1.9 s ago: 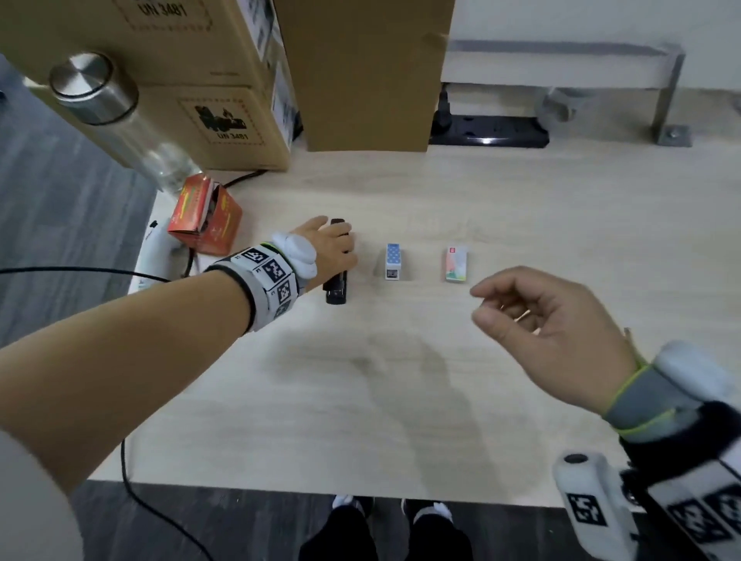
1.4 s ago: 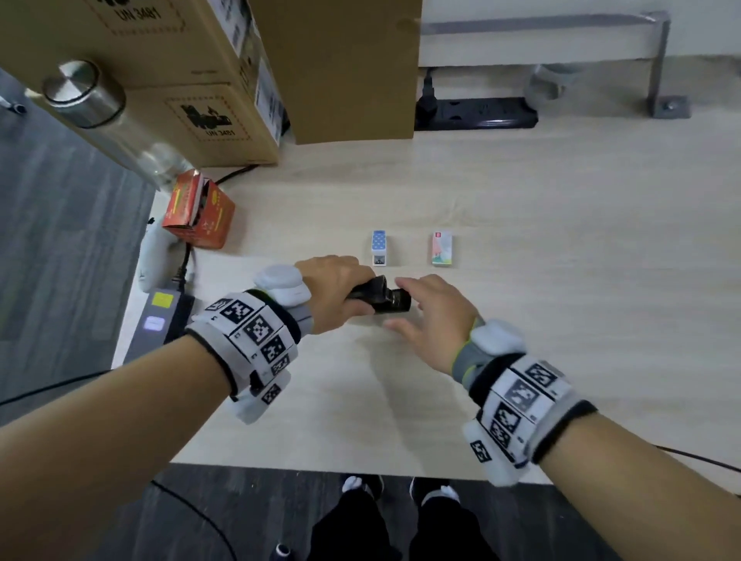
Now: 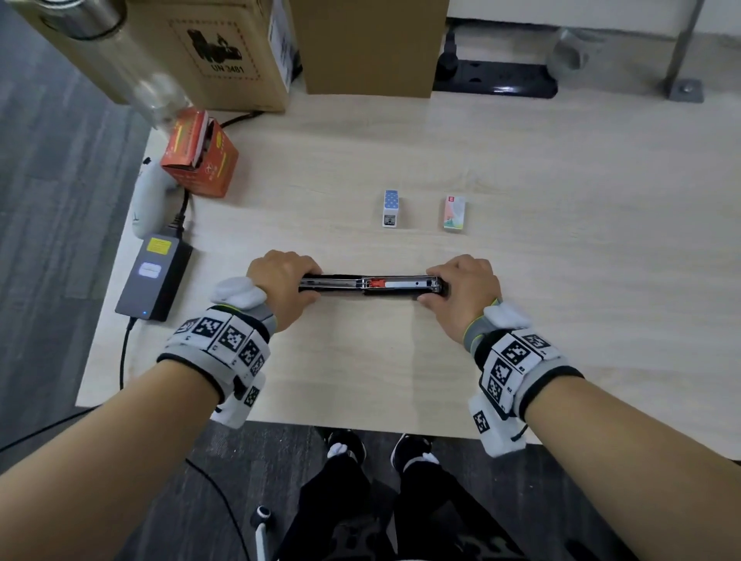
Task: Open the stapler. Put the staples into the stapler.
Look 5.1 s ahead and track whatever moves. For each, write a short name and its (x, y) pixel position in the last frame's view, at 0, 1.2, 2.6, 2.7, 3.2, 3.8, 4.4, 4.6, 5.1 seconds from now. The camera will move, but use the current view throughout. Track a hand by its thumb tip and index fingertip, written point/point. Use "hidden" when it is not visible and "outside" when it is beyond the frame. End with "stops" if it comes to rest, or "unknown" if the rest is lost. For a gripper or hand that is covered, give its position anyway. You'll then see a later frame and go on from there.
colorful staple box: (454, 213) (465, 255) (376, 320) (374, 317) (381, 314) stops
left hand: (318, 290)/(319, 273) (373, 285)/(373, 269) (352, 316)/(354, 326) (349, 317)/(351, 326) (380, 334)/(378, 304) (368, 327)/(372, 304) (369, 326)/(373, 304) (370, 328)/(374, 306) (395, 328)/(394, 296)
right hand: (422, 293)/(428, 271) (457, 263)/(465, 249) (405, 333)/(401, 309) (396, 336)/(396, 309) (397, 314)/(396, 292) (407, 312)/(415, 306) (406, 314)/(404, 301) (405, 314)/(405, 302) (399, 307)/(406, 293)

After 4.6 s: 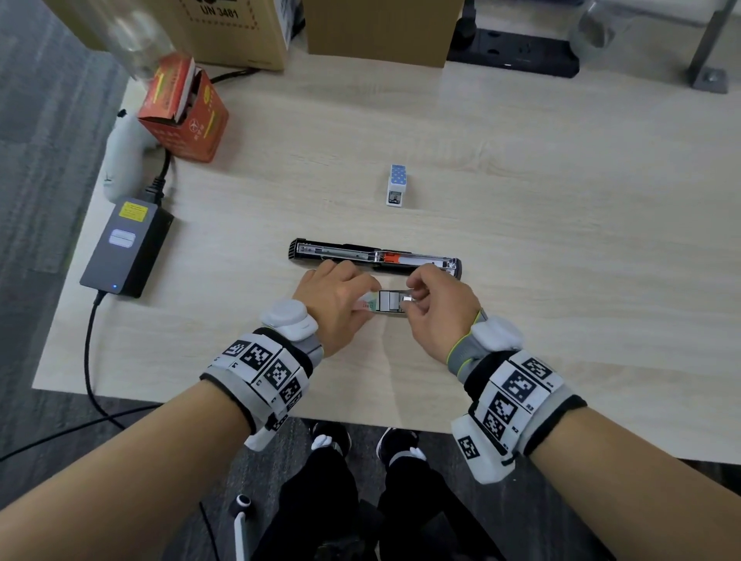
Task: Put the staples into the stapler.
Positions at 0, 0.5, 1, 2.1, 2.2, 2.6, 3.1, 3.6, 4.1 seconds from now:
left hand: (369, 314)/(374, 291) (397, 315)/(398, 280) (391, 298)/(410, 266) (392, 263)/(392, 250) (391, 262)/(392, 252) (388, 261)/(387, 253) (386, 261)/(388, 247) (382, 312)/(378, 291) (386, 312)/(383, 294)
right hand: (407, 301)/(408, 288) (402, 293)/(411, 278) (391, 285)/(401, 272) (418, 264)/(416, 243) (418, 265)/(416, 242) (409, 266)/(409, 244) (417, 270)/(413, 255) (398, 309)/(389, 291) (400, 303)/(395, 289)

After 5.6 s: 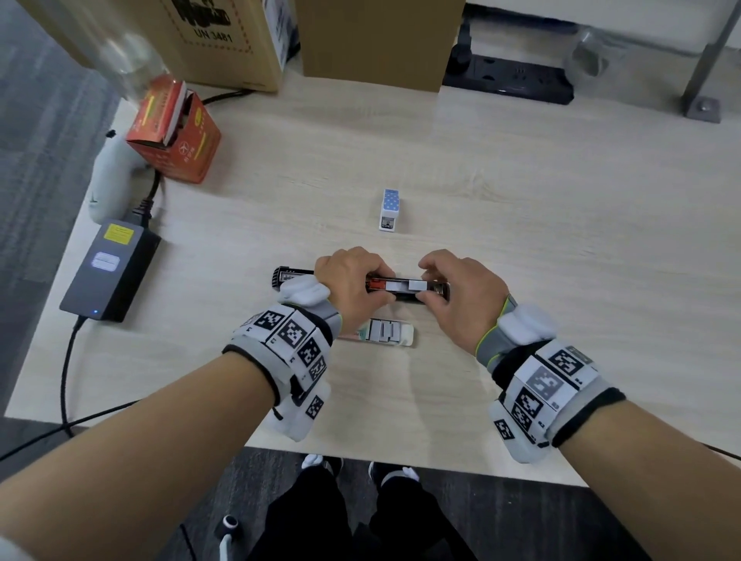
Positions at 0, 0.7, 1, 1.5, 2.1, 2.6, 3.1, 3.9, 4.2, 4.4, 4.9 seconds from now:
black stapler: (369, 285) (367, 285) (370, 288) (382, 296) (382, 296) (366, 292) stops
silver staple strip: (418, 285) (413, 283) (407, 278) (415, 265) (417, 286) (412, 289) (412, 288) hidden hidden hidden hidden
silver staple strip: hidden hidden hidden hidden hidden hidden hidden hidden (394, 328) (405, 321) (423, 312)
left hand: (395, 291)/(394, 277) (394, 292)/(395, 277) (401, 291)/(397, 270) (410, 260)/(408, 250) (391, 279)/(392, 277) (391, 281)/(391, 278) (382, 292)/(381, 286) (376, 340)/(382, 324) (381, 340)/(389, 316) (402, 321)/(401, 311) (423, 311)/(425, 307)
right hand: (423, 294)/(421, 269) (417, 284)/(406, 265) (418, 280)/(405, 268) (414, 273)/(415, 258) (422, 293)/(420, 272) (422, 305)/(424, 288) (412, 323)/(408, 313) (396, 328)/(392, 315) (409, 325)/(410, 315) (417, 321)/(423, 307) (422, 312)/(431, 297)

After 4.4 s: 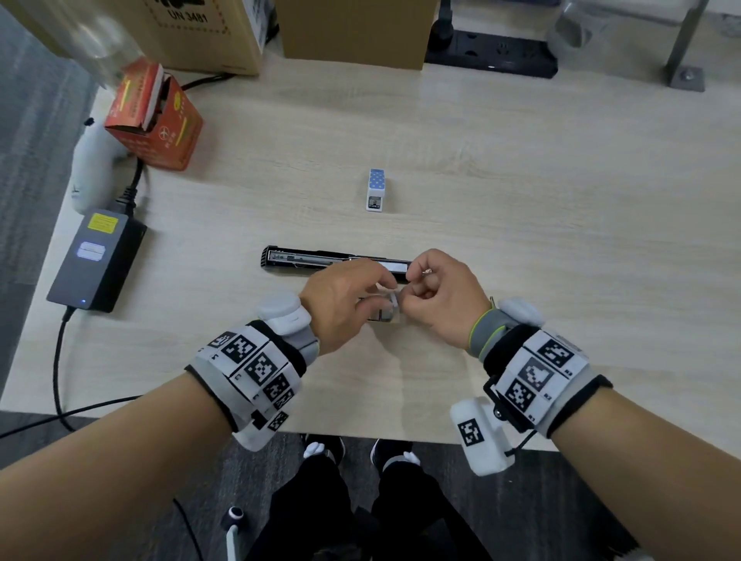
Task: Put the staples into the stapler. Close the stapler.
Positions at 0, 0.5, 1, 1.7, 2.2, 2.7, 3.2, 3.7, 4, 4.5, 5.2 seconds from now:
black stapler: (348, 261) (348, 261) (348, 261) (380, 266) (375, 266) (376, 265) (351, 265) (392, 262) (422, 269) (428, 272) (387, 244)
silver staple strip: (395, 300) (413, 289) (409, 291) (420, 266) (418, 266) (409, 269) (410, 269) (410, 269) hidden hidden hidden
left hand: (391, 297)/(390, 288) (411, 286)/(413, 281) (403, 282)/(401, 289) (398, 275)/(395, 250) (393, 266)/(398, 258) (392, 265)/(397, 255) (287, 280)/(290, 247) (378, 257)/(374, 234) (426, 277)/(422, 261) (429, 277)/(421, 263) (428, 268)/(406, 268)
right hand: (406, 298)/(411, 283) (410, 287)/(419, 272) (422, 295)/(414, 272) (429, 274)/(424, 251) (427, 274)/(423, 251) (420, 283)/(417, 264) (422, 286)/(421, 257) (426, 283)/(427, 254) (462, 292)/(460, 261) (481, 295)/(475, 262) (458, 295)/(467, 256)

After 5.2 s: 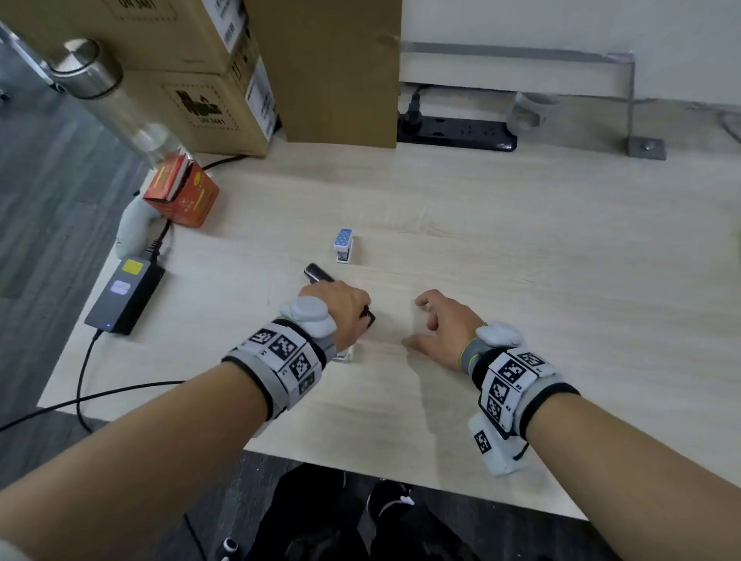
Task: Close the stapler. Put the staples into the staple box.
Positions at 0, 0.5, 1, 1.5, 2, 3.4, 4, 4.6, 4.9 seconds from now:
black stapler: (337, 291) (303, 242) stops
small blue and white stapler: (344, 245) (344, 245) (344, 245) (346, 272) (327, 300) (206, 316) stops
colorful staple box: (343, 355) (343, 355) (343, 355) (343, 355) (343, 355) (320, 345) stops
silver staple strip: hidden hidden hidden hidden hidden hidden hidden (329, 336) (322, 321)
left hand: (370, 313)/(355, 313) (278, 262)/(298, 254) (312, 235)/(333, 216) (348, 276)/(343, 268) (333, 307)/(333, 300) (306, 355)/(309, 339) (305, 353)/(314, 341) (314, 357)/(313, 336) (319, 326)/(319, 308)
right hand: (403, 339)/(418, 305) (370, 311)/(382, 285) (370, 308)/(382, 287) (364, 318)/(374, 296) (363, 318)/(358, 305) (324, 350)/(315, 329) (326, 342)/(319, 329) (332, 344)/(327, 332) (328, 322)/(335, 306)

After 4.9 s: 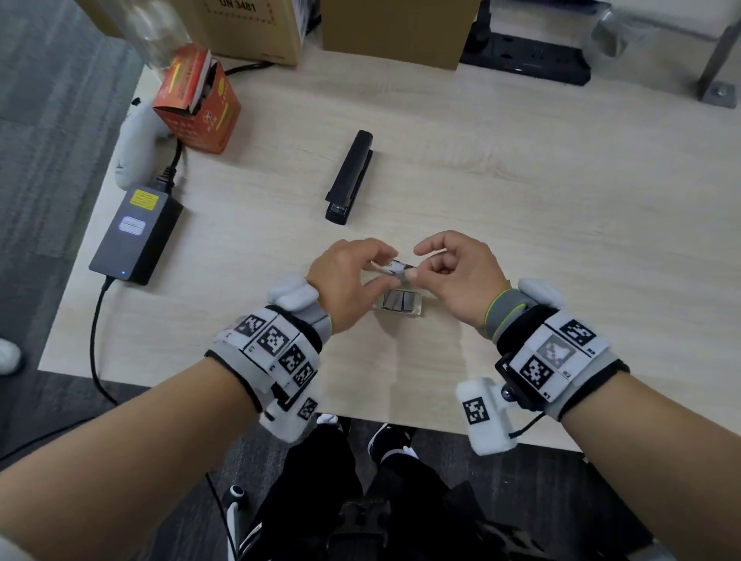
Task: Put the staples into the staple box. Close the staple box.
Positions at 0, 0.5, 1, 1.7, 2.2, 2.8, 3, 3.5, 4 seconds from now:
small blue and white stapler: (390, 266) (390, 266) (382, 253) (391, 253) (408, 245) (431, 262) (436, 259) (445, 171) (430, 189)
silver staple strip: (401, 271) (415, 255) (415, 270) (414, 272) hidden hidden hidden hidden hidden
left hand: (398, 276)/(396, 256) (402, 249)/(400, 240) (367, 265)/(375, 243) (368, 266)/(371, 250) (414, 273)/(414, 253) (422, 273)/(419, 269) (425, 271)/(422, 266) (404, 196)/(424, 201) (420, 198)/(430, 193)
right hand: (409, 272)/(416, 255) (415, 256)/(417, 242) (417, 275)/(414, 255) (412, 281)/(409, 257) (422, 278)/(416, 252) (445, 275)/(436, 251) (445, 270)/(441, 248) (433, 274)/(446, 247) (426, 277)/(439, 244)

